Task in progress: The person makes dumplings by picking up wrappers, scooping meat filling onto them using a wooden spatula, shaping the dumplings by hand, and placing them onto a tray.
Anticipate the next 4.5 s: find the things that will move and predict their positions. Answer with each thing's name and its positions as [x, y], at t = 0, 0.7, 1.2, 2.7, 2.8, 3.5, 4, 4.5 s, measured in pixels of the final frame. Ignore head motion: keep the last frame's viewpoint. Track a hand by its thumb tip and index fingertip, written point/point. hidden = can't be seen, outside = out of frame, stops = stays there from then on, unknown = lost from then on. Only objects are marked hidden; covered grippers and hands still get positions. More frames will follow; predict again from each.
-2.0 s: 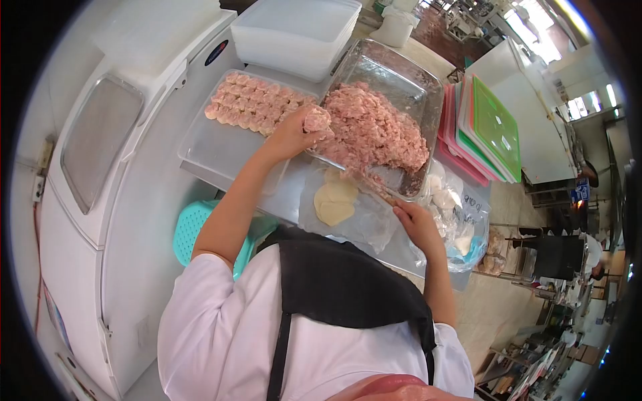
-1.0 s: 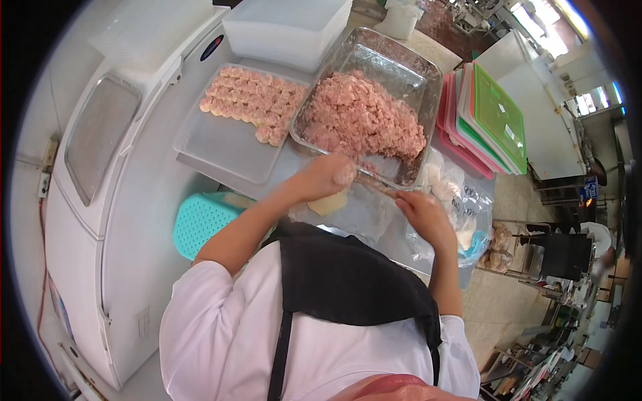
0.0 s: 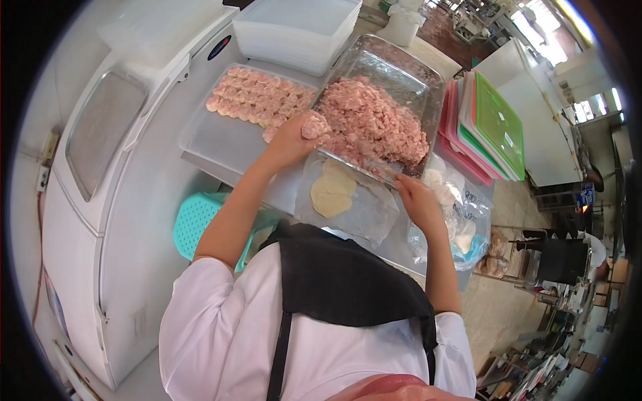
wooden spatula: [381, 172] [403, 157] [410, 159] [376, 157] [378, 163] [383, 174] [405, 178] [392, 174]
open-topped meat dumpling: [314, 126] [358, 134] [364, 133] [259, 135] stops
left hand: [326, 138]/[318, 117] [367, 149]/[364, 136] [377, 153]/[377, 127] [260, 143]/[253, 118] [264, 141]/[257, 115] [340, 192]/[345, 180] [333, 191]/[331, 178] [335, 179]/[330, 170]
right hand: [400, 186]/[400, 183] [427, 176]/[428, 166] [430, 182]/[428, 170] [385, 187]/[387, 180] [384, 190]/[387, 183] [405, 189]/[404, 191] [428, 187]/[428, 188] [410, 180]/[412, 180]

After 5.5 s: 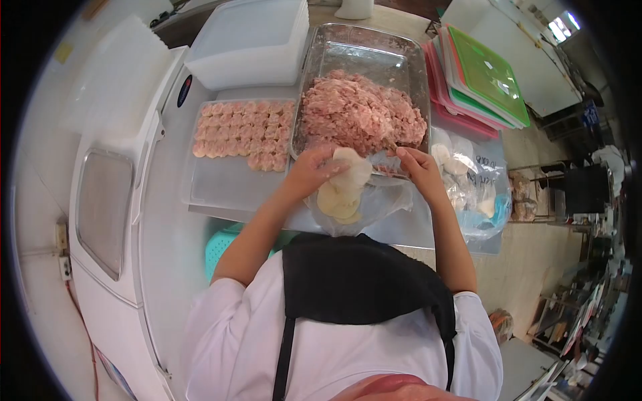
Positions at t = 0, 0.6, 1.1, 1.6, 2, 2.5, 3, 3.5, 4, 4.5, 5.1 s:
wooden spatula: [387, 143] [415, 146] [398, 126] [410, 142] [428, 136] [415, 133] [425, 141] [376, 155] [330, 169] [381, 190] [378, 164]
dumpling wrapper / meat dumpling: [350, 168] [372, 133] [381, 115] [366, 127] [400, 122] [370, 129] [371, 137] [328, 146] [228, 156] [242, 166] [244, 161]
left hand: [345, 164]/[345, 153] [364, 132]/[368, 115] [345, 92]/[370, 90] [341, 95]/[363, 88] [412, 134]/[394, 93] [385, 141]/[374, 118] [389, 147]/[381, 123] [347, 164]/[337, 142] [237, 176]/[228, 155] [248, 174]/[229, 145] [302, 173]/[285, 137]
right hand: [401, 150]/[390, 157] [425, 155]/[407, 157] [412, 148]/[411, 136] [443, 168]/[438, 151] [450, 154]/[438, 150] [442, 145]/[439, 134] [451, 160]/[443, 149] [416, 172]/[413, 152] [360, 195]/[361, 177] [394, 222]/[391, 213] [405, 194]/[403, 182]

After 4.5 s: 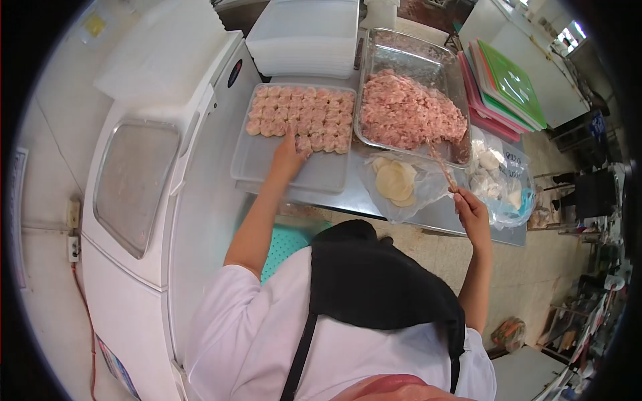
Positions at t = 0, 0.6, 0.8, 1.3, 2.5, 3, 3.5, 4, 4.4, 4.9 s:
wooden spatula: [443, 168] [441, 146] [446, 139] [464, 155] [435, 138] [452, 115] [444, 127] [471, 117] [471, 139] [456, 133]
dumpling wrapper / meat dumpling: hidden [412, 184] [412, 184] [413, 181] [398, 121] [431, 103] [419, 113] [456, 105] [466, 128] [437, 119]
left hand: [309, 152]/[291, 123] [378, 147]/[362, 114] [443, 166]/[436, 143] [409, 176]/[407, 167] [385, 119]/[380, 111] [406, 87]/[420, 83] [389, 82]/[409, 86] [457, 112]/[443, 88] [467, 139]/[465, 127] [444, 128]/[427, 111]
right hand: [456, 196]/[451, 190] [462, 172]/[459, 163] [473, 152]/[468, 152] [481, 162]/[479, 163] [452, 145]/[449, 148] [460, 122]/[446, 125] [466, 147]/[462, 135] [492, 138]/[481, 141] [489, 153]/[480, 143] [472, 144]/[469, 138]

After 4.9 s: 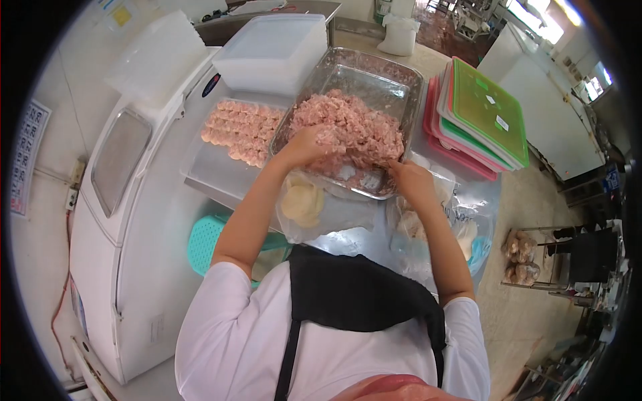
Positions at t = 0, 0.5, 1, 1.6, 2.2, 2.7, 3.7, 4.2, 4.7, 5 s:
wooden spatula: [373, 158] [342, 153] [257, 157] [331, 188] [365, 182] [366, 170] [357, 175] [343, 143] [331, 136] [345, 141]
dumpling wrapper / meat dumpling: [328, 139] [313, 139] [254, 140] [224, 153] stops
dumpling wrapper / meat dumpling: hidden hidden hidden [306, 201] [306, 201] [306, 198] [297, 151] [325, 133] [319, 128] [314, 138]
left hand: [340, 150]/[332, 131] [311, 151]/[316, 127] [249, 159]/[255, 129] [220, 160]/[213, 141] [231, 157]/[229, 139] [300, 206]/[301, 197] [288, 136]/[296, 131] [293, 103]/[317, 105] [282, 101]/[306, 98] [280, 111]/[310, 111]
right hand: [393, 172]/[393, 166] [369, 174]/[372, 162] [272, 180]/[280, 166] [334, 216]/[336, 210] [385, 196]/[397, 203] [392, 176]/[396, 179] [376, 182]/[389, 187] [350, 155]/[352, 154] [347, 162]/[351, 150] [360, 168]/[364, 155]

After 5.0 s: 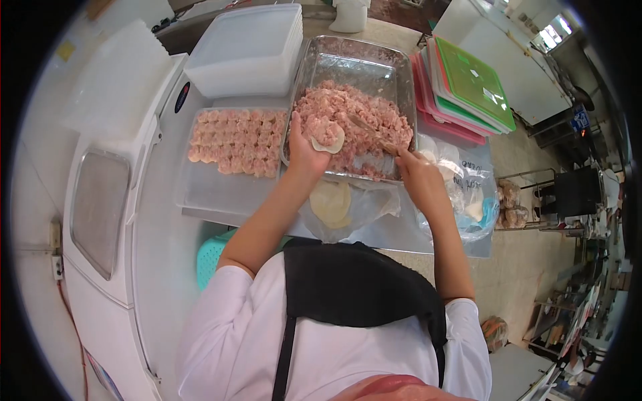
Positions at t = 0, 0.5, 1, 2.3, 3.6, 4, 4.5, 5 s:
wooden spatula: [377, 136] [380, 147] [396, 152] [401, 154] [351, 170] [369, 163] [392, 150] [391, 173]
dumpling wrapper / meat dumpling: [326, 135] [336, 129] [366, 139] [348, 138] [206, 172] [215, 166] stops
left hand: [294, 113]/[322, 108] [327, 104]/[339, 100] [378, 156]/[369, 127] [370, 158]/[364, 129] [210, 179]/[195, 161] [220, 168]/[203, 149] [288, 175]/[289, 161] [339, 205]/[339, 194]
right hand: [399, 162]/[398, 149] [411, 164]/[407, 151] [424, 169]/[415, 156] [421, 171]/[415, 155] [371, 200]/[369, 193] [387, 190]/[384, 179] [414, 155]/[416, 156] [415, 175]/[416, 174]

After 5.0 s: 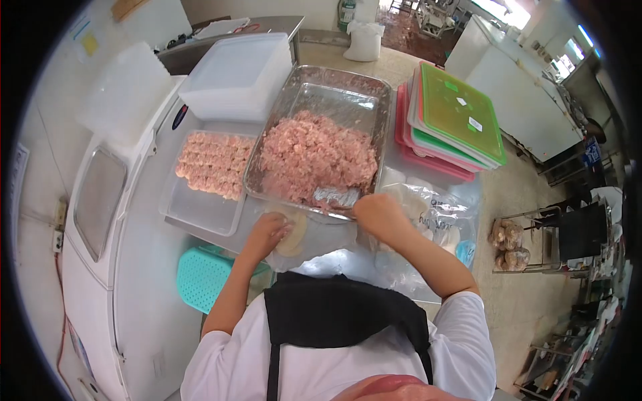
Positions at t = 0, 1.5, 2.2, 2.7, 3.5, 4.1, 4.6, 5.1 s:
wooden spatula: [339, 208] [356, 208] [320, 181] [312, 179] [318, 179] [316, 189] [238, 199] [289, 214]
dumpling wrapper / meat dumpling: [291, 231] [263, 178] [292, 162] [282, 156] [292, 171] [285, 182] [223, 186] [182, 186]
left hand: [287, 234]/[290, 223] [251, 164]/[261, 158] [265, 133]/[288, 128] [259, 134]/[279, 128] [308, 182]/[299, 170] [289, 198]/[292, 171] [226, 207]/[227, 185] [182, 192]/[176, 179]
right hand: [365, 212]/[368, 211] [372, 209]/[386, 213] [339, 203]/[346, 188] [344, 196]/[347, 186] [353, 191]/[352, 179] [352, 201]/[352, 188] [264, 216]/[270, 203] [296, 238]/[298, 232]

